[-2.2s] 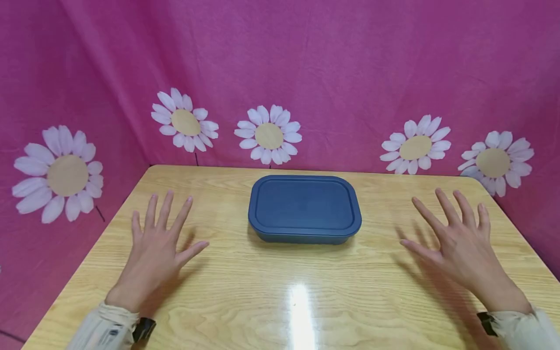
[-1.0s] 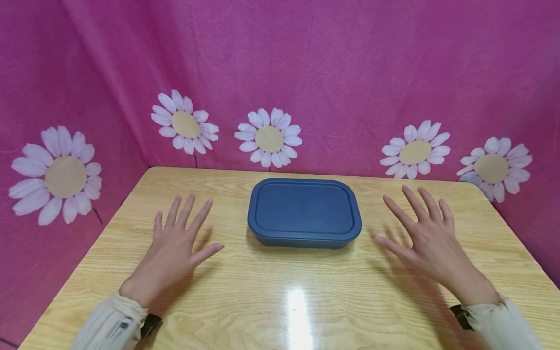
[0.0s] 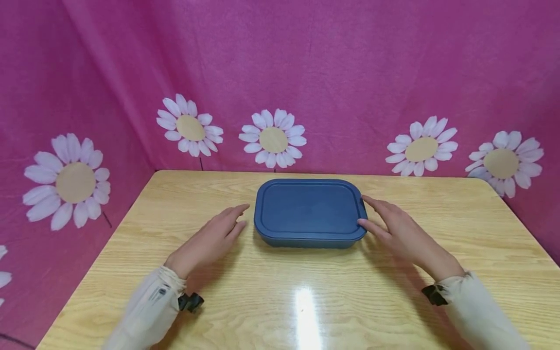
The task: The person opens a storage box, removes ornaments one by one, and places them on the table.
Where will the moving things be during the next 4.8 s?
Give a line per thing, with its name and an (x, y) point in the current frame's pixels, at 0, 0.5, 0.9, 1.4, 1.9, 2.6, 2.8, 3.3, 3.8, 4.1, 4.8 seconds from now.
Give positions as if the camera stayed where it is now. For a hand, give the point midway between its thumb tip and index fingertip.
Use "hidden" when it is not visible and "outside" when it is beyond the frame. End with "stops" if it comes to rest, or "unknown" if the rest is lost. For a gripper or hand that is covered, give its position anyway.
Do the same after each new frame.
blue plastic box lid: (310, 209) (311, 209) (312, 209) (312, 209) (312, 221) (312, 262) (312, 273) (315, 296) stops
left hand: (253, 212) (265, 213) (266, 213) (265, 214) (263, 214) (260, 251) (259, 262) (261, 285) (263, 279) (264, 280) (254, 228)
right hand: (360, 208) (358, 213) (359, 213) (364, 214) (366, 230) (373, 266) (375, 276) (377, 300) (372, 295) (371, 292) (369, 232)

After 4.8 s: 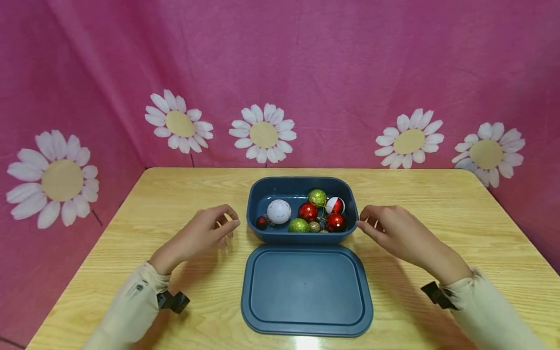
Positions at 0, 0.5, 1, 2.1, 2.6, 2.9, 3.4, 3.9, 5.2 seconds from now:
shiny red ball ornament: (335, 223) (335, 223) (335, 223) (324, 227) (331, 212) (335, 206) (339, 198) (359, 186) (377, 200)
left hand: (245, 222) (254, 206) (264, 213) stops
right hand: (358, 224) (349, 211) (346, 213) (324, 224) (330, 206) (334, 203) (340, 195) (359, 183) (377, 196)

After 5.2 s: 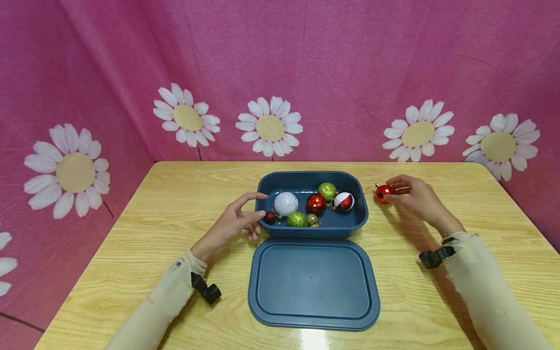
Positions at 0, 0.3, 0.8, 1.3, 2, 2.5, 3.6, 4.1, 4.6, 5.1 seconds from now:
red and white ball ornament: (344, 201) (344, 201) (344, 201) (344, 201) (342, 201) (339, 204) (348, 195) (352, 190) (366, 190) (390, 188)
right hand: (384, 190) (386, 187) (385, 184) (361, 182) (337, 198) (334, 203) (340, 194) (346, 190) (358, 189) (380, 188)

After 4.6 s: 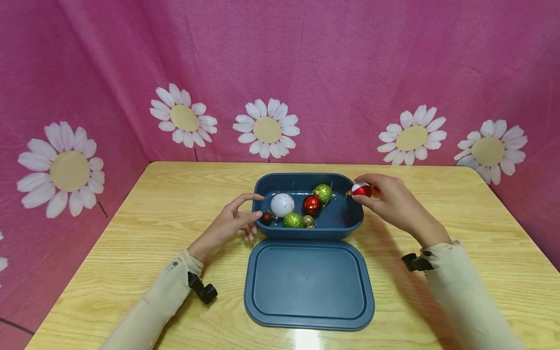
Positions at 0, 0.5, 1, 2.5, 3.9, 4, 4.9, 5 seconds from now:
red and white ball ornament: (362, 192) (385, 190) (386, 196) (373, 199) stops
right hand: (354, 191) (375, 190) (378, 193) (378, 189) (330, 187) (325, 185) (317, 194) (317, 195)

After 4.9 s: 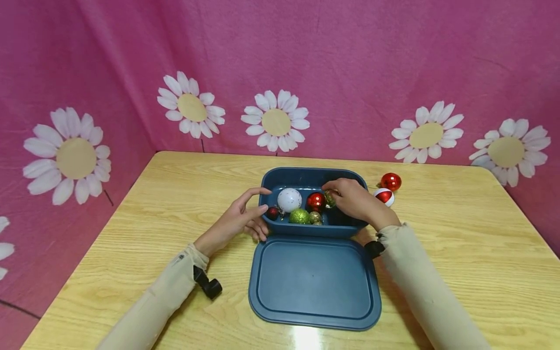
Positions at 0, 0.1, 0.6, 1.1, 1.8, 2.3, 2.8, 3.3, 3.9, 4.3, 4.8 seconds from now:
green glitter ball ornament: (331, 197) (332, 197) (333, 196) (338, 192) (344, 187) (352, 187) (367, 184) (390, 173) (419, 171) (419, 184) (411, 192)
right hand: (326, 191) (326, 192) (326, 195) (330, 191) (334, 187) (343, 186) (358, 182) (380, 171) (411, 166) (410, 178) (403, 183)

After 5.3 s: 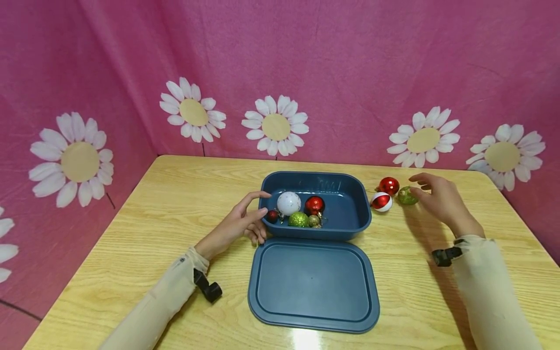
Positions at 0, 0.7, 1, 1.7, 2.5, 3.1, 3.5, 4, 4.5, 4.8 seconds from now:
faceted red ball ornament: (314, 205) (314, 205) (314, 205) (314, 205) (314, 205) (314, 203) (314, 204) (320, 198) (328, 191) (335, 188)
right hand: (407, 183) (400, 177) (383, 177) (340, 179) (311, 193) (308, 202) (308, 203) (315, 198) (322, 191) (328, 189)

